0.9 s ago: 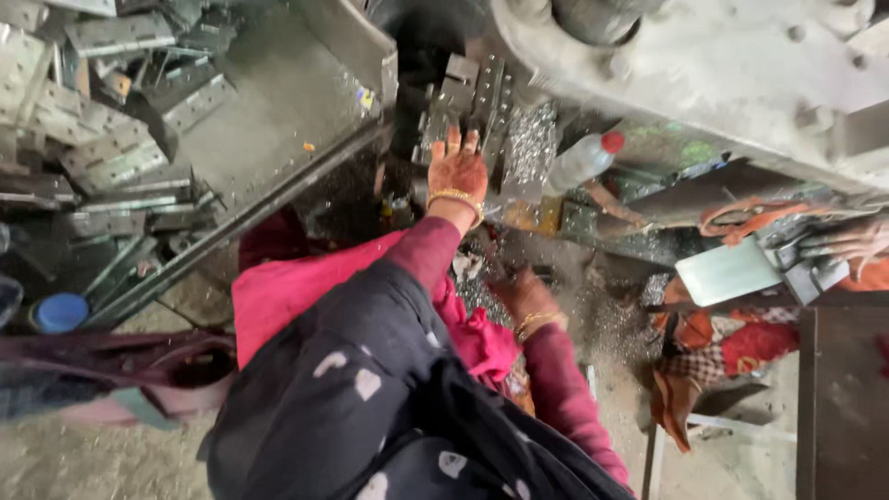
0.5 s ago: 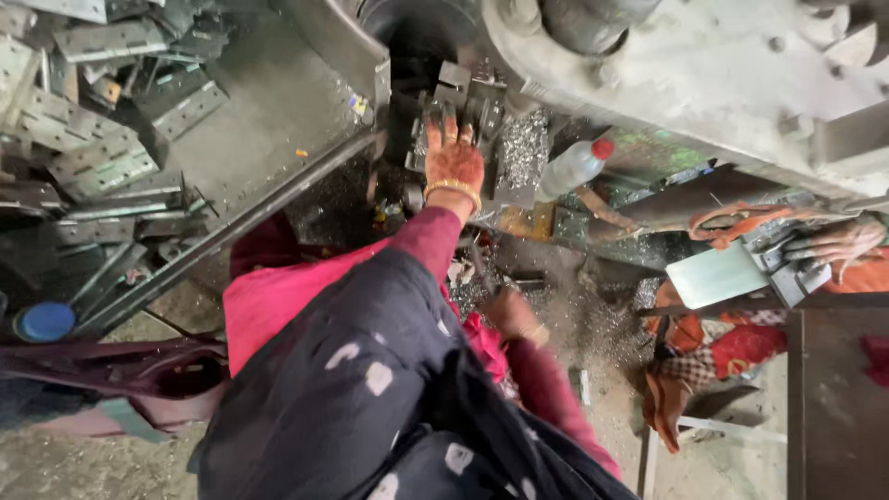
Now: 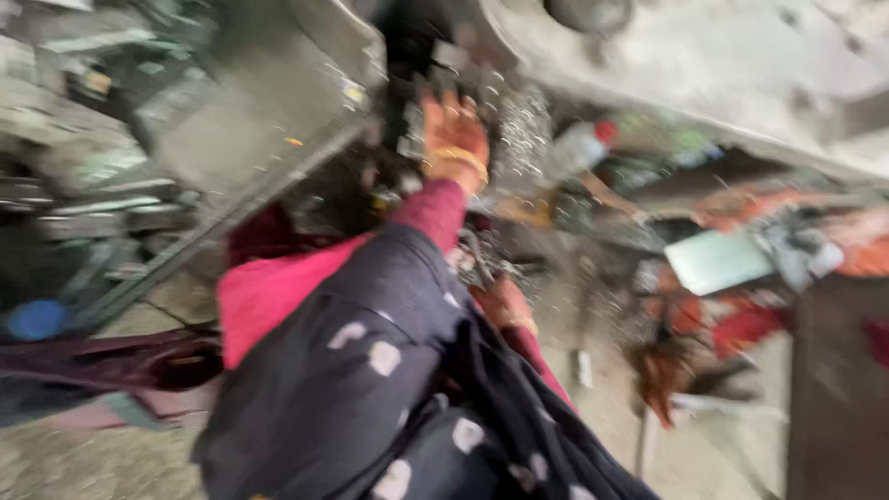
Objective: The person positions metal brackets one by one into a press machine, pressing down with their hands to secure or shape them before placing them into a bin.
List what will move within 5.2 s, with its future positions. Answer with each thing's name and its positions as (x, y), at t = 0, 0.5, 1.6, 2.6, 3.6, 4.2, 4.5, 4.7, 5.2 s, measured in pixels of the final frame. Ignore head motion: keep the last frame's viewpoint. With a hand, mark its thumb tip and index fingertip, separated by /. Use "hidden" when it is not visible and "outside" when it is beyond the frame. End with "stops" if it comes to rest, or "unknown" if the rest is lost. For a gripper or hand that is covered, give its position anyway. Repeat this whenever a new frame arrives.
bent metal crank handle: (476, 258) (471, 260) (476, 261) (469, 265) (482, 243) (471, 245) (464, 253) (485, 246) (498, 257)
perforated metal hinge bracket: (181, 100) (181, 100) (181, 100) (181, 100) (181, 100) (238, 135) (232, 161) stops
perforated metal hinge bracket: (131, 90) (131, 90) (131, 90) (131, 90) (131, 90) (203, 135) (189, 152) (256, 164) (468, 182)
left hand: (468, 144)/(467, 129) (461, 173)/(458, 149) (464, 177)/(461, 169) (459, 159)/(457, 143) (403, 141)/(394, 116) (245, 141)/(242, 138) (223, 141)/(223, 137) (276, 164)/(270, 133) (475, 200)/(472, 181)
right hand: (473, 298)/(496, 287) (471, 302)/(501, 284) (471, 297)/(496, 286) (470, 290)/(490, 291) (486, 304)/(501, 295) (479, 302)/(499, 294) (474, 302)/(503, 290) (482, 272)/(519, 245) (512, 287)/(527, 274)

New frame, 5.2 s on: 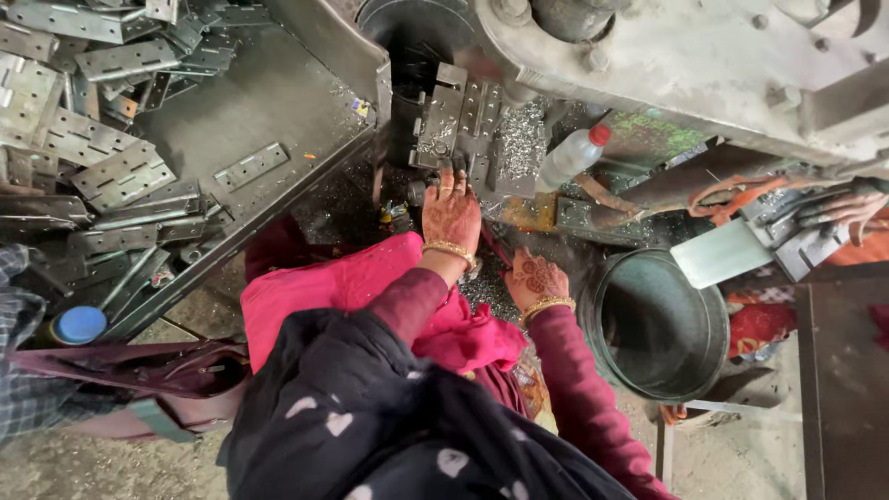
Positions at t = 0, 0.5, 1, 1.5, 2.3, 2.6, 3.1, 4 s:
bent metal crank handle: (495, 244) (488, 250) (476, 258) (479, 253) (485, 247) (486, 253) (487, 249) (475, 251)
perforated metal hinge bracket: (460, 161) (459, 144) (442, 127) (440, 109) (479, 140) (472, 136) (457, 131) (454, 120)
left hand: (469, 192)/(466, 176) (461, 179)/(456, 167) (464, 165)/(458, 154) (466, 144)/(464, 123) (476, 187)/(485, 169) (474, 183)/(470, 173) (459, 182)/(456, 170) (459, 173)/(452, 162)
right hand: (510, 271)/(523, 258) (485, 281)/(503, 278) (481, 294)/(500, 290) (477, 293)/(498, 292) (485, 283)/(511, 271) (484, 282)/(511, 265) (482, 291)/(508, 281) (478, 286)/(499, 283)

